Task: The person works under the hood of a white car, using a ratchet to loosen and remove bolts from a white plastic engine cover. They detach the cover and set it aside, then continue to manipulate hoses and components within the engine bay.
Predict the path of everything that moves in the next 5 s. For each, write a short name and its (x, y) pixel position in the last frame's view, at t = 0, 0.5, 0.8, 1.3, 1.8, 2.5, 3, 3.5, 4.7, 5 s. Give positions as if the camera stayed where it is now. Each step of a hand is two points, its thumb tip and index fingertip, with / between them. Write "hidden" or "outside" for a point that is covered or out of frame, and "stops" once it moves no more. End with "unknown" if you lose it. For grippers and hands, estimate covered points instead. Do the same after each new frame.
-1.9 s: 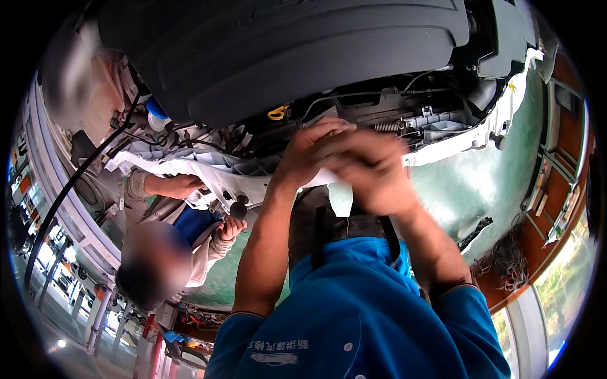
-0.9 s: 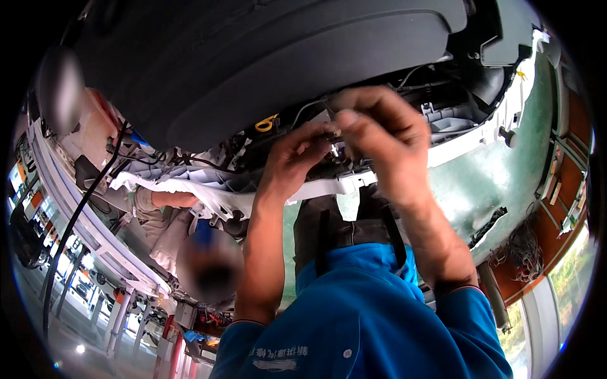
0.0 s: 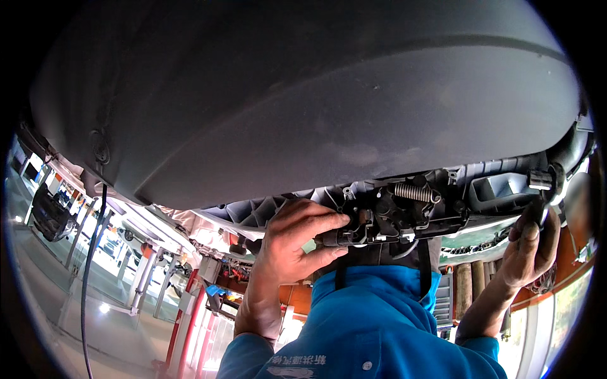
chrome ratchet wrench with black handle: (547, 204) (550, 213) (550, 211) (548, 206) (549, 216) (522, 229) (406, 226) (394, 214) (340, 236) (345, 231)
left hand: (344, 253)/(343, 220) (342, 255)/(335, 225) (345, 255)/(340, 224) (345, 257)/(350, 223) (341, 262)/(350, 221) (342, 263)/(347, 228) (336, 218)/(347, 196) (353, 209)/(359, 189) (346, 193)/(358, 185) (347, 190)/(363, 179)
right hand: (534, 230)/(535, 203) (539, 232)/(536, 206) (541, 229)/(540, 197) (541, 227)/(543, 194) (536, 245)/(533, 219) (507, 265)/(527, 216) (424, 250)/(416, 215) (415, 240)/(405, 209) (307, 296)/(302, 283) (311, 294)/(310, 279)

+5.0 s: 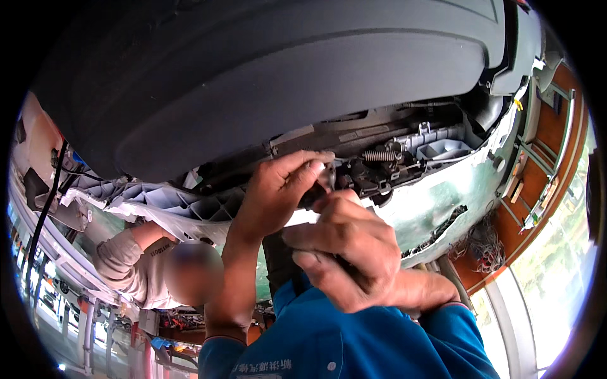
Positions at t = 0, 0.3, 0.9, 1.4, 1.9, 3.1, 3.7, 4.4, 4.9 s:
chrome ratchet wrench with black handle: (330, 191) (329, 185) (408, 198) (446, 214) (474, 219) (451, 153) (457, 162) (459, 168) (459, 172)
thin black engine hose: hidden hidden (263, 138) (263, 138) (263, 138) (263, 138) (263, 138) (246, 147) (254, 167)
left hand: (319, 164)/(328, 158) (315, 164)/(326, 155) (358, 182)/(366, 147) (305, 186)/(306, 163) (310, 181)/(302, 160) (193, 198)/(183, 181) (225, 156)/(224, 141) (225, 154)/(216, 146) (229, 175)/(230, 158)
right hand: (320, 251)/(318, 229) (306, 263)/(309, 246) (423, 220)/(421, 186) (452, 228)/(438, 212) (476, 231)/(461, 220) (448, 148)/(445, 137) (451, 154)/(448, 143) (451, 158)/(446, 146) (452, 161)/(447, 148)

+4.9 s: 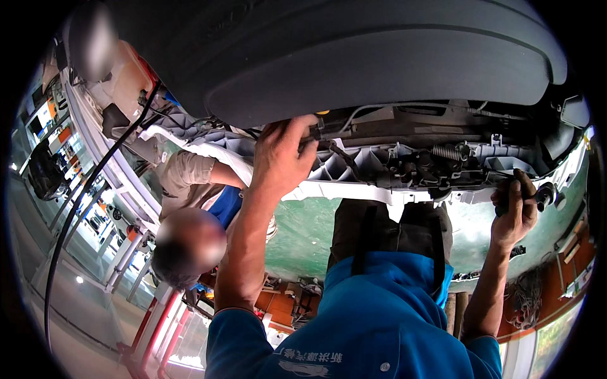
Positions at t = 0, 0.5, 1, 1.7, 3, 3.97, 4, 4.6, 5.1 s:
chrome ratchet wrench with black handle: (522, 199) (524, 202) (524, 203) (524, 204) (525, 205) (531, 201) (532, 201) (533, 202) (536, 209)
thin black engine hose: (332, 134) (327, 143) (332, 147) (335, 145) (327, 126) (328, 126) (331, 129) (325, 144) (334, 141)
left hand: (310, 139)/(313, 123) (313, 154)/(314, 130) (317, 164)/(316, 139) (323, 162)/(324, 142) (317, 137)/(317, 122) (327, 138)/(323, 124) (327, 140)/(324, 126) (312, 152)/(304, 139) (229, 130)/(228, 105)
right hand: (517, 185)/(516, 170) (519, 184)/(518, 171) (520, 186)/(520, 172) (520, 185)/(521, 171) (522, 187)/(522, 172) (530, 185)/(525, 183) (530, 185)/(526, 180) (532, 186)/(531, 176) (529, 194)/(533, 182)

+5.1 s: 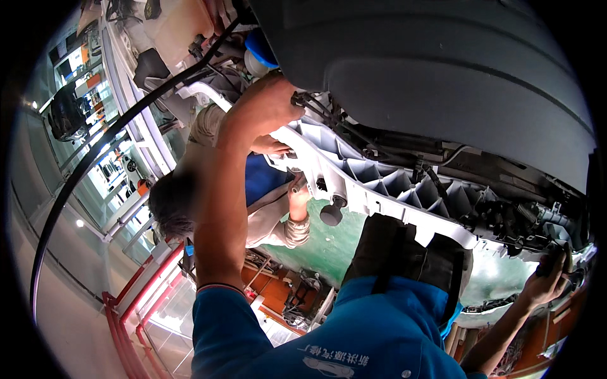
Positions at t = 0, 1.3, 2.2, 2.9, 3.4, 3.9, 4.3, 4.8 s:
chrome ratchet wrench with black handle: (560, 275) (554, 273) (555, 276) (556, 287) (550, 285) (552, 286) (552, 287) (555, 282)
thin black engine hose: (432, 164) (431, 164) (427, 163) (426, 168) (410, 170) stops
left hand: (301, 110)/(304, 81) (289, 117)/(297, 93) (290, 113)/(296, 104) (287, 121)/(293, 112) (301, 114)/(299, 102) (408, 180)/(405, 164) (404, 178)/(407, 164) (398, 168)/(397, 151)
right hand: (559, 260)/(564, 249) (552, 261)/(562, 255) (556, 265)/(565, 257) (553, 267)/(563, 262) (554, 268)/(557, 255) (557, 268)/(561, 255) stops

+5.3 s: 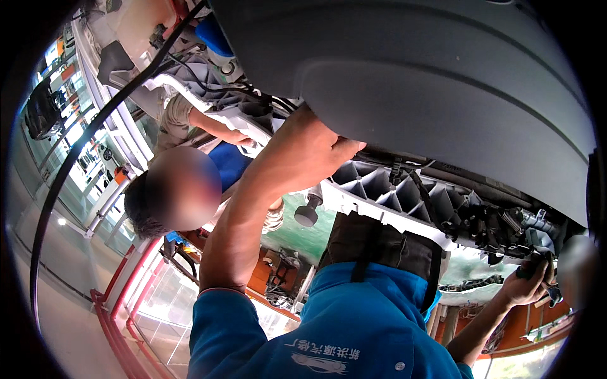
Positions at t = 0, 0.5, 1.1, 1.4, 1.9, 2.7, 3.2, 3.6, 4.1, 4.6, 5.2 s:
chrome ratchet wrench with black handle: (541, 281) (542, 282) (537, 285) (536, 286) (536, 285) (538, 259) (544, 232) (546, 239) (539, 273) stops
thin black engine hose: (410, 167) (404, 165) (391, 166) (392, 166) (393, 167) (405, 155) (408, 148) (403, 147) (406, 161) (405, 171) (410, 147)
left hand: (355, 143)/(353, 131) (355, 152)/(358, 135) (386, 184)/(384, 156) (385, 182)/(393, 158) (383, 183)/(392, 160) (397, 159)/(398, 149) (404, 139)/(391, 135) (383, 128)/(384, 118) (368, 158)/(380, 142) (364, 166)/(375, 159) (372, 140)/(389, 131)
right hand: (538, 263)/(548, 258) (541, 266)/(549, 259) (543, 270)/(548, 258) (542, 270)/(548, 258) (541, 264)/(545, 254) (541, 246)/(544, 236) (543, 230)/(546, 218) (546, 235)/(549, 224) (543, 255)/(547, 246) stops

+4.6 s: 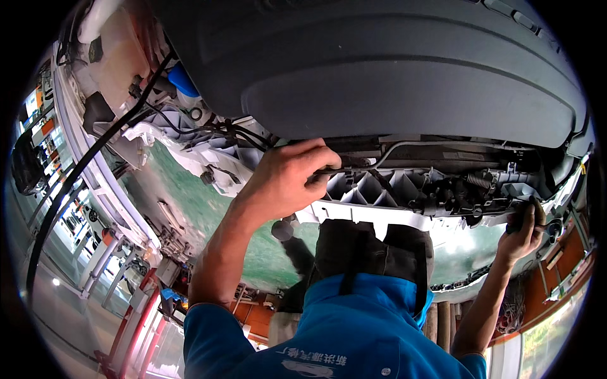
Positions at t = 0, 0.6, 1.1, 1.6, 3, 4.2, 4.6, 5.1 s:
chrome ratchet wrench with black handle: (534, 227) (535, 228) (537, 229) (538, 231) (531, 249) (442, 185) (441, 198) (439, 202)
thin black engine hose: (362, 169) (365, 149) (365, 150) (366, 150) (361, 147) (363, 145) (367, 146) hidden
left hand: (325, 174)/(332, 165) (328, 152)/(343, 141) (327, 158)/(339, 139) (341, 172)/(356, 147) (340, 149)/(334, 146) (335, 154)/(339, 149) (344, 155)/(347, 148) (345, 156)/(347, 148)
right hand: (533, 208)/(534, 198) (534, 208)/(536, 196) (534, 213)/(534, 201) (535, 214)/(538, 202) (518, 234)/(518, 220) (444, 190)/(422, 178) (438, 204)/(422, 188) (444, 205)/(426, 188)

